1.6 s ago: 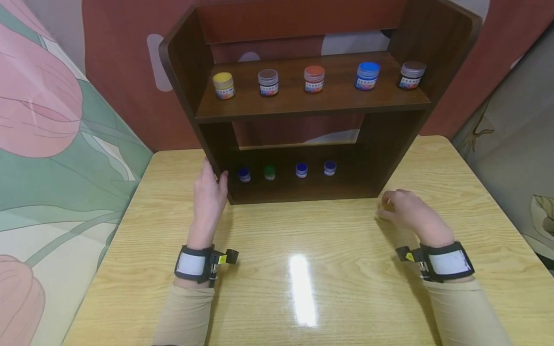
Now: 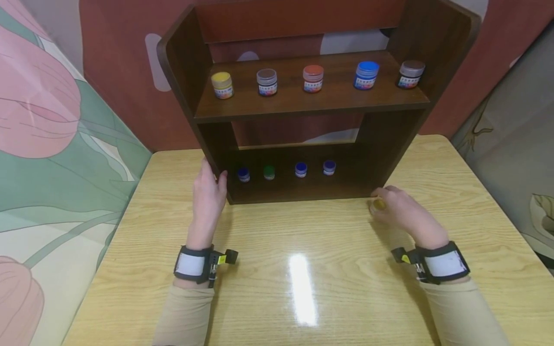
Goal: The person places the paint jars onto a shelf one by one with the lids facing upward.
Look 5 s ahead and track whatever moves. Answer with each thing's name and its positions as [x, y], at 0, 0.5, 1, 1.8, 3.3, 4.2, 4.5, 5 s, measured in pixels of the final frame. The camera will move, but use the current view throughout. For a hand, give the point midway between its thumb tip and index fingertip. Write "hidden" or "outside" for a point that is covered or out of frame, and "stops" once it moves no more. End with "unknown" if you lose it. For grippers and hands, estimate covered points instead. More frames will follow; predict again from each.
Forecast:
small paint jar with yellow lid: [379, 205] [378, 203] [377, 203] [369, 194] [355, 171] hidden hidden hidden
right hand: [375, 206] [375, 205] [374, 204] [366, 193] [360, 174] [358, 167] stops

